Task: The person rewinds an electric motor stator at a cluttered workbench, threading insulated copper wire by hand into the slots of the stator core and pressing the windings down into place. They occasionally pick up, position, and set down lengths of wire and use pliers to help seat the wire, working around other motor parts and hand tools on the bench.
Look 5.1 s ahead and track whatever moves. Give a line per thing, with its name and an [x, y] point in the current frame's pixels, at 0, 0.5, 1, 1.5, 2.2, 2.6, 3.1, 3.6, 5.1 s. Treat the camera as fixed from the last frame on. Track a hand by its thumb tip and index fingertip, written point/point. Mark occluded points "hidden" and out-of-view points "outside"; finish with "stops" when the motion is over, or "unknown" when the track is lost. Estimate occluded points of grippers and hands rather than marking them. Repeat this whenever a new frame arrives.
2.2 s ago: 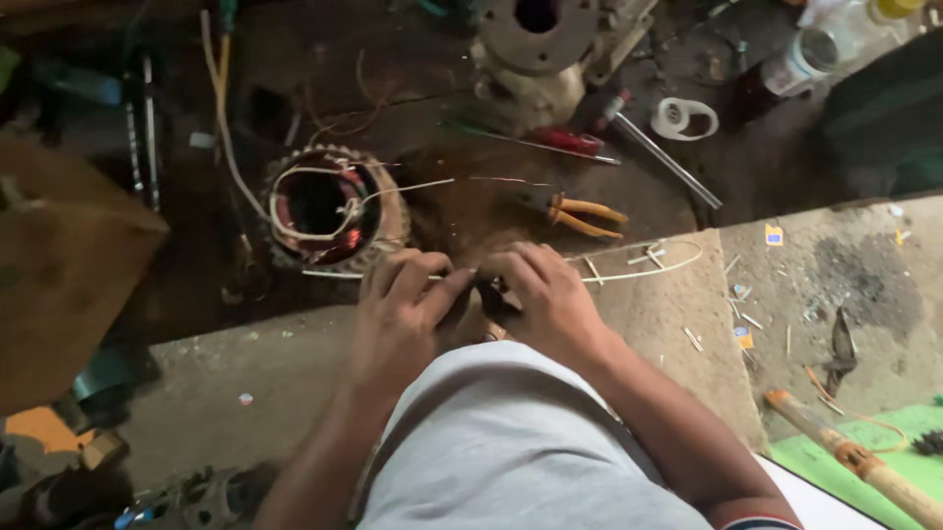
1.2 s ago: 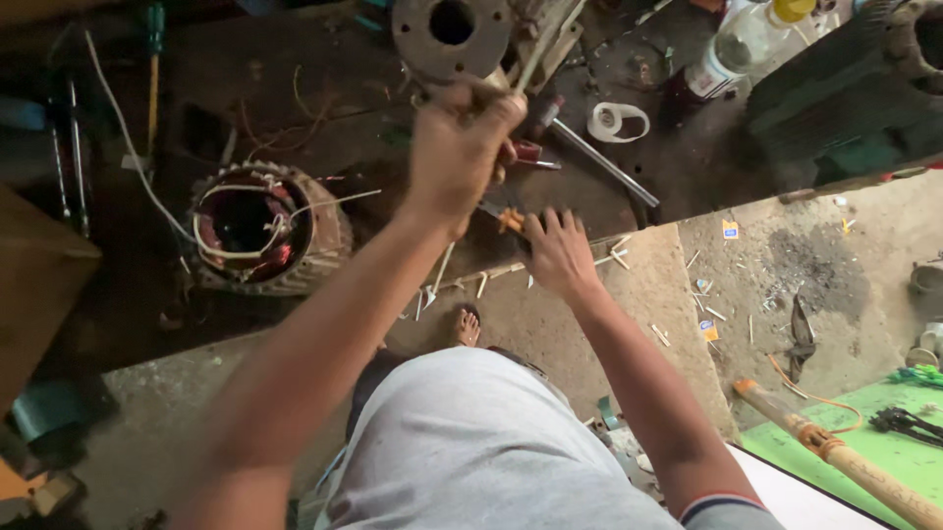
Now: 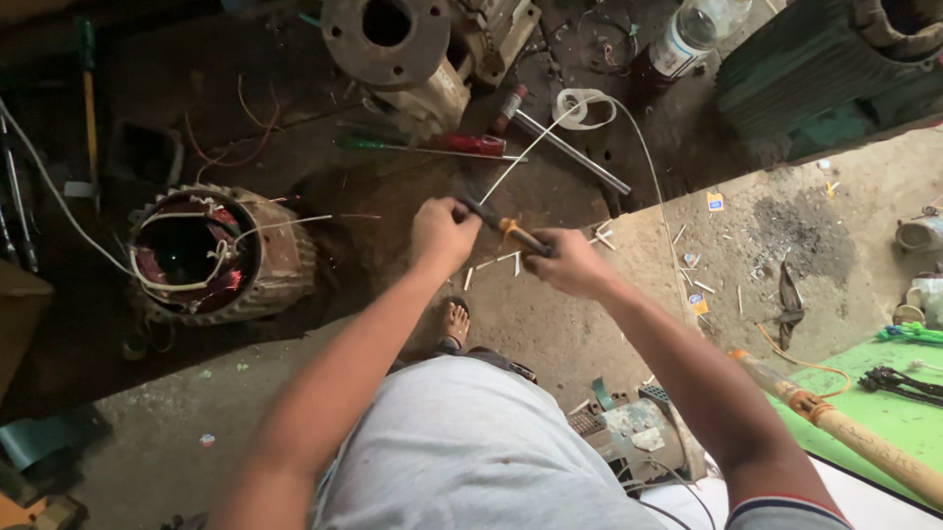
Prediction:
orange-handled pliers: [513, 230] [539, 199] [539, 190] [534, 179] stops
long white insulation sleeve: [611, 100] [638, 70] stops
short white sleeve piece: hidden hidden hidden hidden [348, 237] [327, 288] [447, 295] [564, 302] [770, 138]
left hand: [486, 202]/[475, 201] [480, 217]/[469, 218] [485, 257]/[482, 254] [529, 326]/[531, 302] [240, 291]/[236, 268] [238, 297]/[230, 284] [247, 292]/[247, 284] [406, 247]/[403, 225] [550, 236]/[565, 185]
right hand: [525, 263]/[520, 243] [535, 224]/[540, 194] [539, 210]/[549, 181] [519, 298]/[505, 282] [319, 291]/[306, 279] [310, 283]/[307, 295] [744, 311]/[693, 306] [533, 342]/[516, 362] [622, 188]/[641, 168]

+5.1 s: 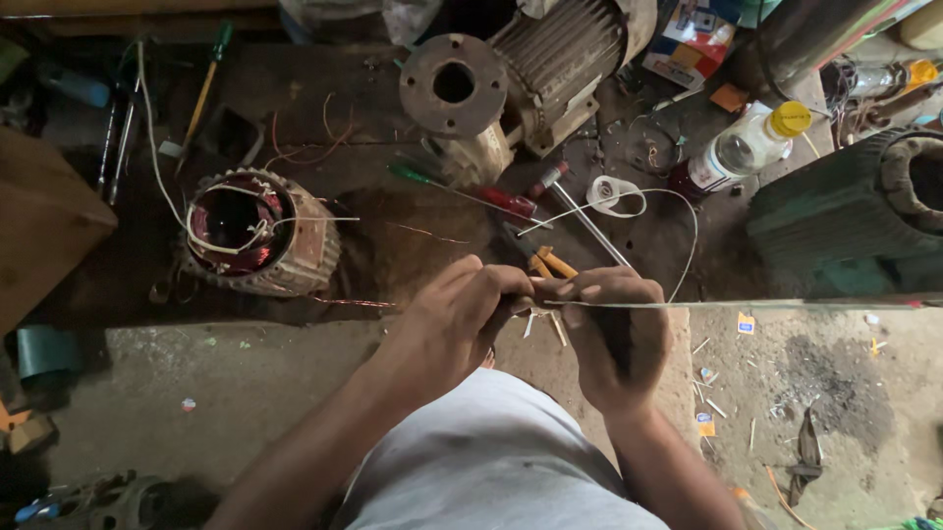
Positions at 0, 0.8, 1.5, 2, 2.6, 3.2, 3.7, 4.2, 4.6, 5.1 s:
short white sleeve piece: [707, 305] [712, 347] [659, 336] [600, 321] [526, 299] [411, 255] [442, 258] [424, 280] [425, 271] [405, 289]
left hand: [502, 326]/[519, 287] [513, 335]/[516, 311] [474, 331]/[471, 316] [423, 317]/[427, 304] [371, 295]/[379, 280] [286, 282]/[284, 253] [285, 306]/[289, 277] [269, 315]/[268, 294] [268, 323]/[266, 307] [259, 300]/[253, 283]
right hand: [573, 306]/[591, 294] [553, 322]/[573, 317] [544, 330]/[544, 319] [529, 317]/[528, 305] [435, 300]/[432, 286] [356, 260]/[356, 244] [355, 284]/[355, 276] [306, 311]/[309, 306] [317, 303]/[321, 302] [272, 289]/[279, 285]

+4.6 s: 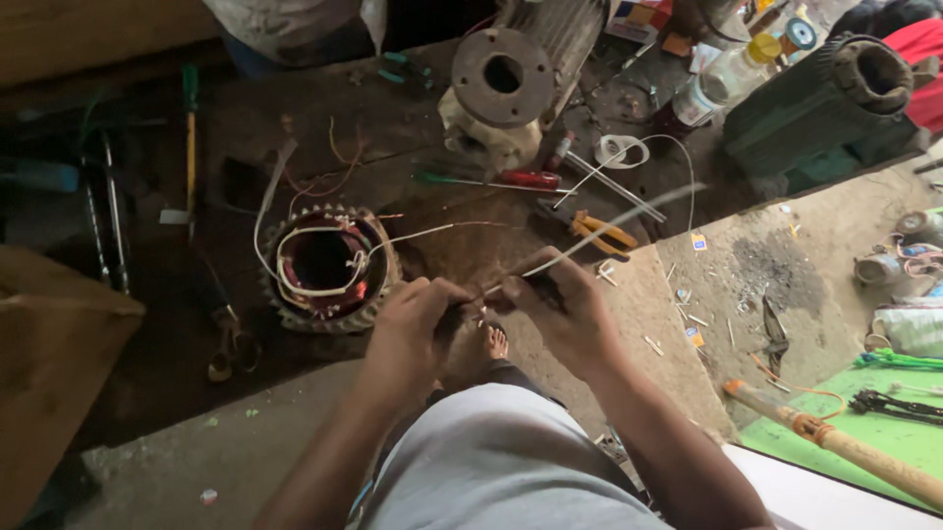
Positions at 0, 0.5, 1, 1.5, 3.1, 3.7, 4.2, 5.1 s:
long white insulation sleeve: [666, 137] [666, 137] [666, 137] [666, 137] [668, 146] [612, 210] [588, 204] [464, 291]
short white sleeve piece: [609, 225] [580, 251] [550, 274] [668, 391] [222, 367] stops
left hand: [466, 320]/[463, 305] [452, 301]/[450, 284] [448, 319]/[448, 293] [581, 411]/[611, 379] [403, 351]/[391, 346] [395, 251]/[411, 223] [324, 200]/[340, 196] [456, 300]/[470, 263]
right hand: [511, 285]/[511, 284] [476, 283]/[474, 279] [478, 298]/[479, 291] [724, 375]/[702, 363] [605, 155]/[599, 146] [480, 233]/[450, 206] [450, 197]/[437, 184] [497, 287]/[498, 250]

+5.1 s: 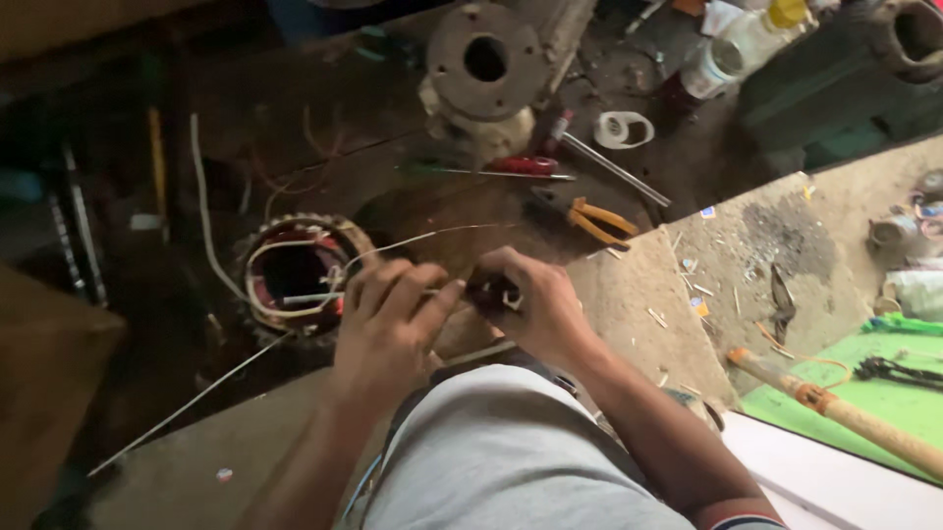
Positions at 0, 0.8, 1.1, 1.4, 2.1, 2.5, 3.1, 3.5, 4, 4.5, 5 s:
orange-handled pliers: [585, 215] [616, 204] [638, 231] [648, 232] [634, 228] [610, 229] [611, 217] [616, 226] [630, 195] stops
long white insulation sleeve: [457, 290] [720, 24] [663, 48] outside [686, 133] [650, 136] [655, 151] [657, 166] [594, 205] stops
short white sleeve piece: hidden hidden hidden hidden hidden hidden hidden hidden [587, 163] [706, 178] [546, 208]
left hand: [437, 326]/[450, 288] [668, 71]/[641, 79] [591, 142]/[586, 149] [710, 56]/[701, 64] [624, 175]/[616, 169] [585, 175]/[577, 173] [597, 185]/[586, 181] [605, 197]/[593, 192] [653, 231]/[666, 209] [457, 230]/[459, 183] [356, 193]/[365, 181]
right hand: [483, 307]/[482, 268] [609, 224]/[618, 200] [629, 248]/[629, 257] [643, 253]/[630, 253] [631, 255]/[622, 242] [613, 256]/[603, 240] [607, 241]/[601, 235] [614, 251]/[612, 248] [633, 204]/[628, 187] [676, 219]/[655, 227] [516, 270]/[502, 260]

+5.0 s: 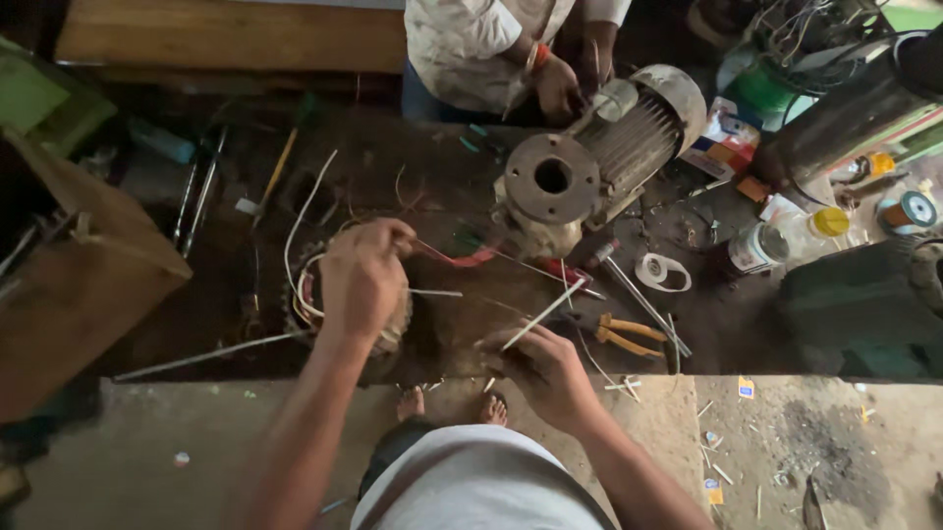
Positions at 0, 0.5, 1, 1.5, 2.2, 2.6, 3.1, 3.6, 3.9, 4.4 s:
short white sleeve piece: [544, 314] [412, 255] [678, 445] outside outside [864, 522] [837, 504] [678, 322] [554, 264] [521, 298]
left hand: [392, 244]/[402, 237] [509, 346]/[542, 318] [501, 366]/[519, 354] [643, 434]/[677, 419] [674, 440]/[698, 424] [651, 425]/[672, 402] [584, 389]/[600, 365] [485, 300]/[484, 276] [474, 301]/[488, 274] [506, 316]/[526, 293]
right hand: [500, 358]/[490, 344] [418, 303]/[413, 278] [687, 458]/[656, 436] [758, 491]/[773, 471] [718, 464]/[745, 460] [694, 449]/[719, 443] [682, 432]/[705, 426] [567, 312]/[567, 301] [532, 280]/[531, 268] [719, 359]/[679, 346]

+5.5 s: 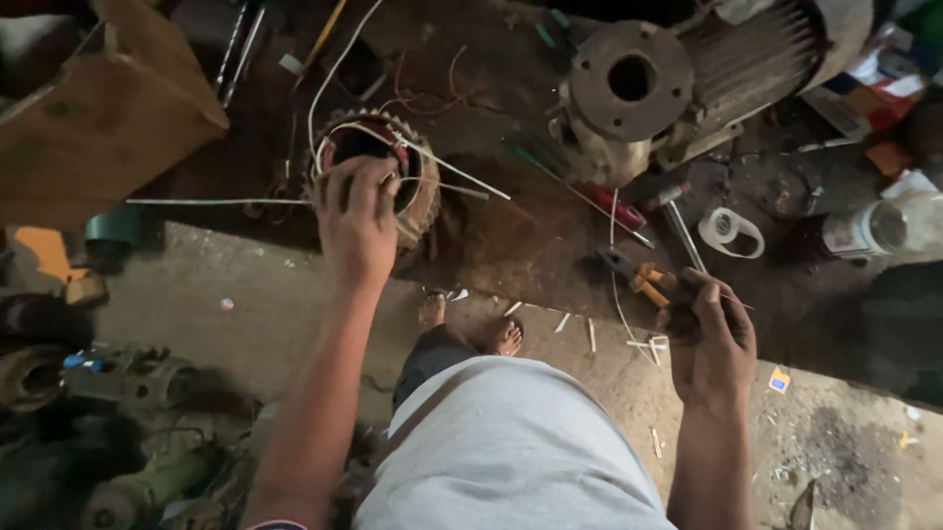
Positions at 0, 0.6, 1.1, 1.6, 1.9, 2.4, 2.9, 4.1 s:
open cardboard box: [88, 110] [88, 110] [88, 110] [88, 110] [33, 80] [100, 123] [119, 131] [87, 95]
left hand: [391, 181]/[387, 166] [351, 258]/[345, 249] [281, 256]/[274, 253] [160, 225]/[150, 214] outside [51, 203]/[35, 189] [71, 213]/[51, 200] [34, 170]/[22, 154]
right hand: [714, 289]/[692, 275] [596, 315]/[590, 299] [566, 314]/[575, 300] [503, 287]/[513, 277] [437, 290]/[445, 275] [376, 264]/[375, 244] [180, 187]/[163, 166] outside

